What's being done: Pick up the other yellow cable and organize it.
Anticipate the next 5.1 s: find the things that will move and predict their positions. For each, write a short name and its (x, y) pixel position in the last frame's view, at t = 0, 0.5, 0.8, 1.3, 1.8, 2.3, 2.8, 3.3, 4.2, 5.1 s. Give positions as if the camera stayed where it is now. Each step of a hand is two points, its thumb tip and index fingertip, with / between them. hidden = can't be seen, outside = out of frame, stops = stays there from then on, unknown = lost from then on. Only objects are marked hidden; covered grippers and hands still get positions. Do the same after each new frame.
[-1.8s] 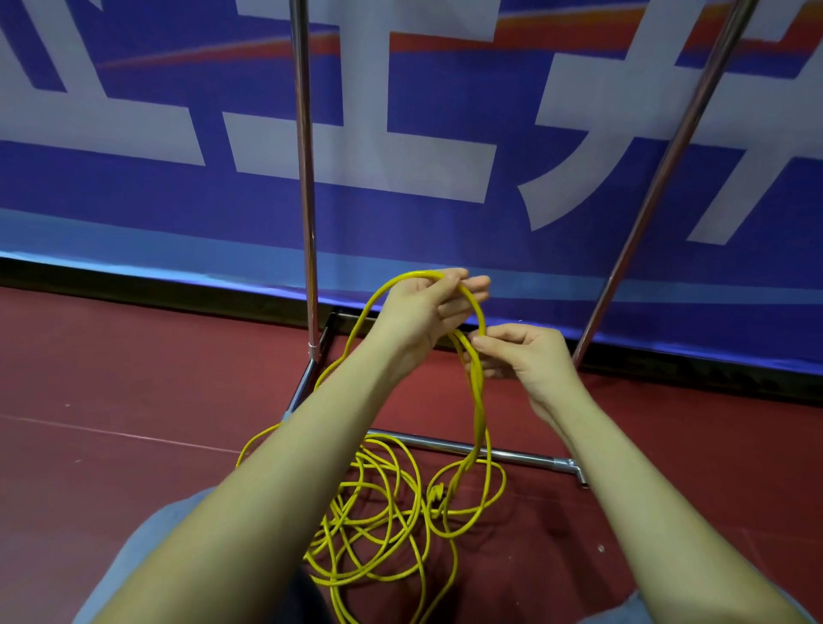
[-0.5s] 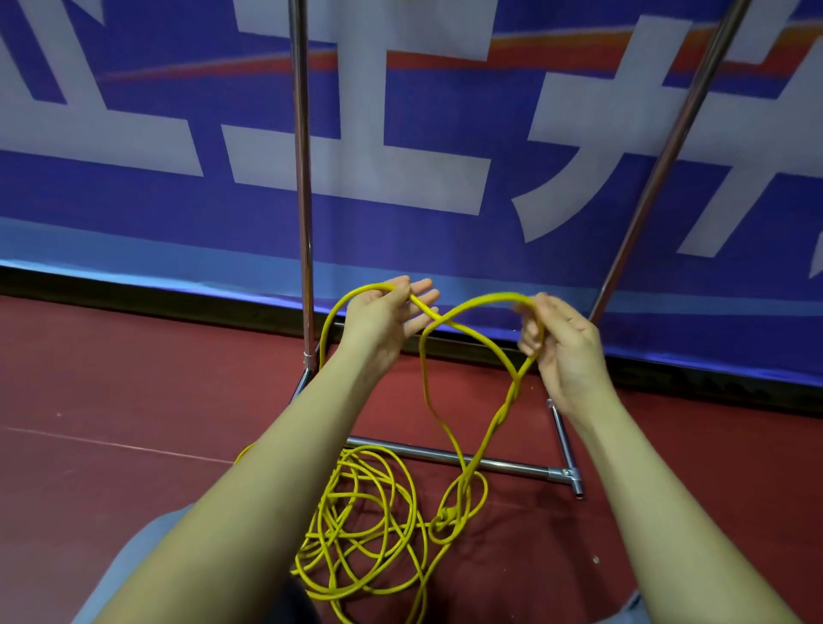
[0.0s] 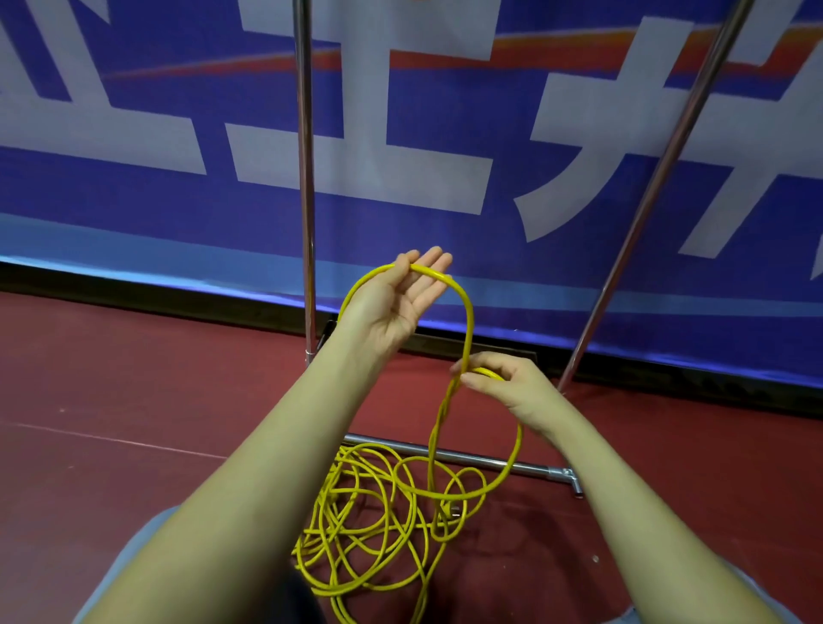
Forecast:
left hand: (413, 256)/(428, 254) (447, 290)/(457, 280) (425, 254)/(435, 241) (466, 294)/(476, 293) (428, 236)/(449, 238) (441, 261)/(450, 268) (424, 256)/(434, 243) (448, 272)/(458, 261) (437, 277)/(443, 283) (438, 304)/(444, 310)
right hand: (461, 382)/(453, 373) (466, 362)/(457, 363) (468, 373)/(456, 361) (453, 361)/(450, 361) (458, 367)/(450, 373) (447, 355)/(440, 356) (446, 365)/(437, 364) (454, 358)/(451, 352) (496, 315)/(489, 316) (523, 324)/(515, 324)

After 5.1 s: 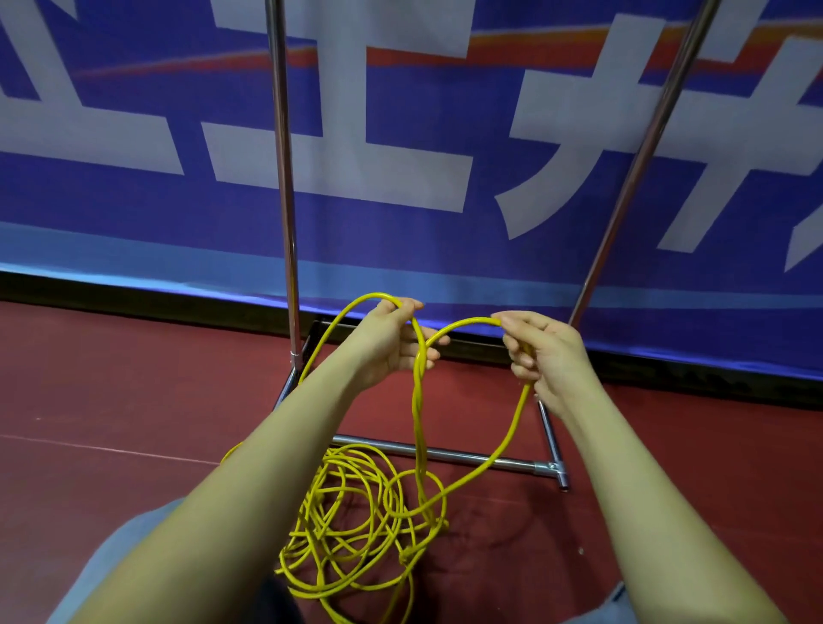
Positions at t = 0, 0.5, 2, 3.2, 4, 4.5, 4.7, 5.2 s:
yellow power cable: (388, 489) (384, 488) (371, 487) (379, 491) (382, 486) (381, 482) (377, 474) (378, 464)
left hand: (416, 302)/(423, 308) (417, 276)/(426, 287) (397, 260)/(398, 256) (429, 281)/(443, 285) (418, 262)/(432, 267) (447, 305)/(448, 296) (444, 287)/(443, 275) (439, 274)/(442, 272)
right hand: (500, 321)/(492, 321) (478, 328)/(475, 329) (428, 384)/(427, 385) (437, 368)/(431, 373) (430, 371)/(421, 374) (445, 352)/(439, 350) (436, 368)/(432, 361) (448, 346)/(450, 336)

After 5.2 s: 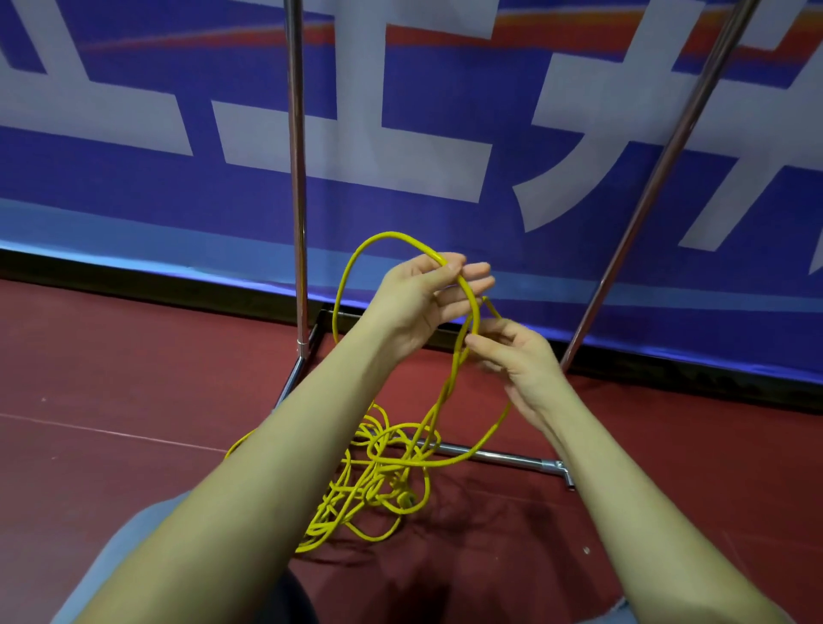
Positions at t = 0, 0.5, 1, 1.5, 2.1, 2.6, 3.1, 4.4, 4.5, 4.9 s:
yellow power cable: (392, 461) (382, 443) (394, 456) (396, 481) (391, 474) (397, 480) stops
left hand: (461, 265)/(464, 263) (434, 223)/(420, 216) (453, 243)/(463, 244) (440, 242)/(453, 242) (391, 225)/(408, 216) (459, 289)/(466, 285) (456, 295)/(454, 291) (463, 282)/(460, 272) (428, 243)/(429, 235) (467, 309)/(461, 294)
right hand: (466, 341)/(469, 331) (470, 335)/(459, 329) (484, 345)/(480, 340) (497, 329)/(502, 333) (483, 355)/(479, 368) (484, 336)/(476, 355) (469, 343)/(461, 380) (463, 356)/(459, 380) (455, 387)/(454, 407) (465, 350)/(465, 379)

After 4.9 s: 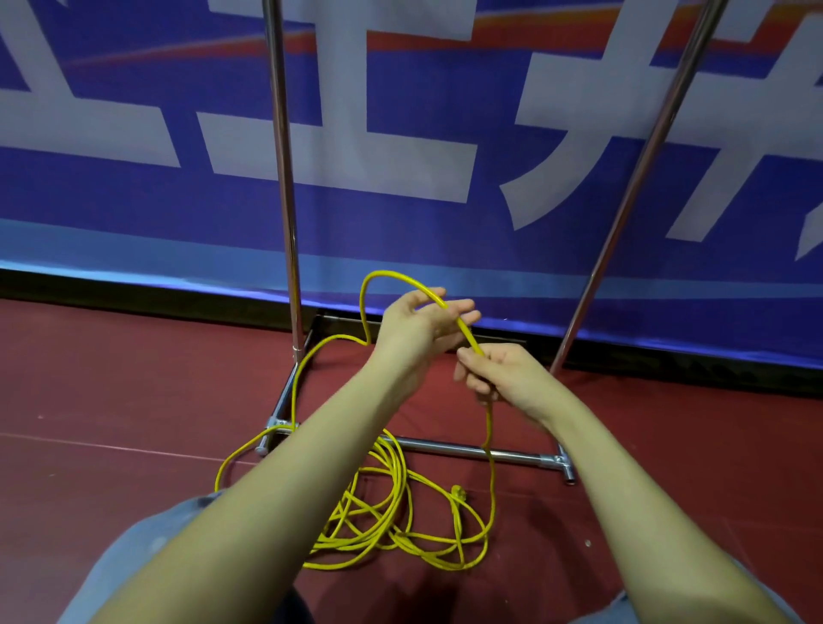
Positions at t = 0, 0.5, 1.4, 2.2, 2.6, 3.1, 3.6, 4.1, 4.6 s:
left hand: (455, 310)/(449, 295) (459, 300)/(455, 291) (380, 255)/(383, 244) (444, 284)/(443, 281) (374, 252)/(385, 248) (475, 355)/(494, 375) (458, 330)/(473, 345) (439, 309)/(432, 320) (432, 303)/(460, 332)
right hand: (455, 351)/(456, 379) (452, 365)/(444, 392) (475, 362)/(464, 389) (475, 348)/(465, 365) (468, 369)/(461, 382) (519, 294)/(506, 288) (502, 311)/(500, 303) (503, 292)/(497, 322) (502, 298)/(495, 326)

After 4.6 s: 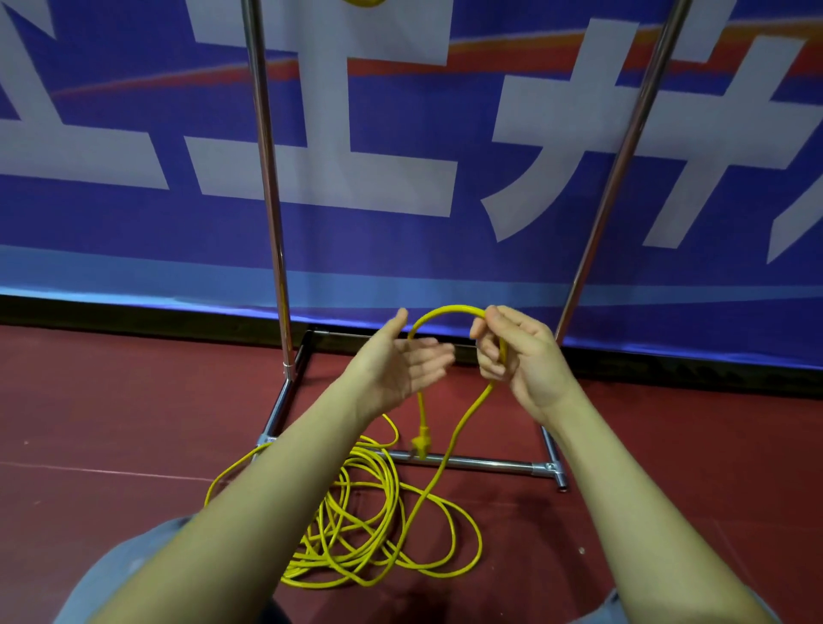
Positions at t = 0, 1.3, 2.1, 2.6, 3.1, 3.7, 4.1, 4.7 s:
left hand: (414, 315)/(441, 343) (381, 277)/(406, 271) (410, 299)/(443, 322) (428, 320)/(449, 354) (381, 275)/(424, 276) (463, 376)/(481, 396) (429, 298)/(434, 297) (422, 300)/(452, 321)
right hand: (478, 309)/(472, 336) (459, 354)/(461, 372) (479, 334)/(469, 345) (488, 323)/(486, 333) (460, 331)/(432, 368) (515, 296)/(511, 288) (480, 317)/(461, 331) (441, 318)/(437, 350)

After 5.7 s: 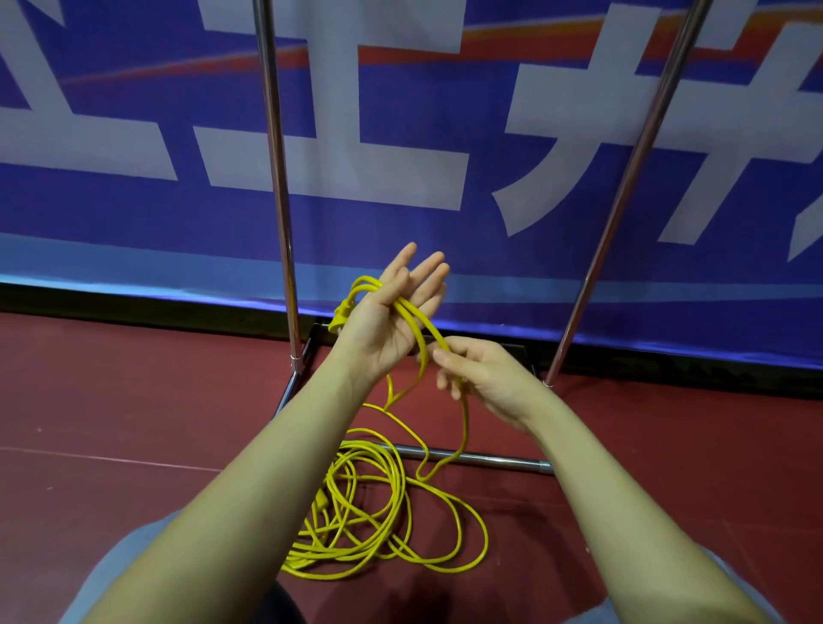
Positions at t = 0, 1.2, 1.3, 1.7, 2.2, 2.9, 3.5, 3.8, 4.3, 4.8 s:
left hand: (410, 271)/(424, 247) (381, 254)/(403, 259) (382, 255)/(407, 260) (376, 255)/(379, 287) (437, 304)/(452, 351) (472, 326)/(490, 338) (409, 270)/(434, 267) (445, 320)/(465, 333) (486, 365)/(500, 380) (409, 269)/(425, 264)
right hand: (429, 353)/(418, 360) (450, 365)/(445, 392) (456, 363)/(452, 390) (444, 371)/(445, 401) (488, 342)/(493, 337) (540, 290)/(523, 304) (441, 342)/(433, 345) (530, 289)/(518, 288) (529, 299)/(516, 293) (425, 354)/(423, 349)

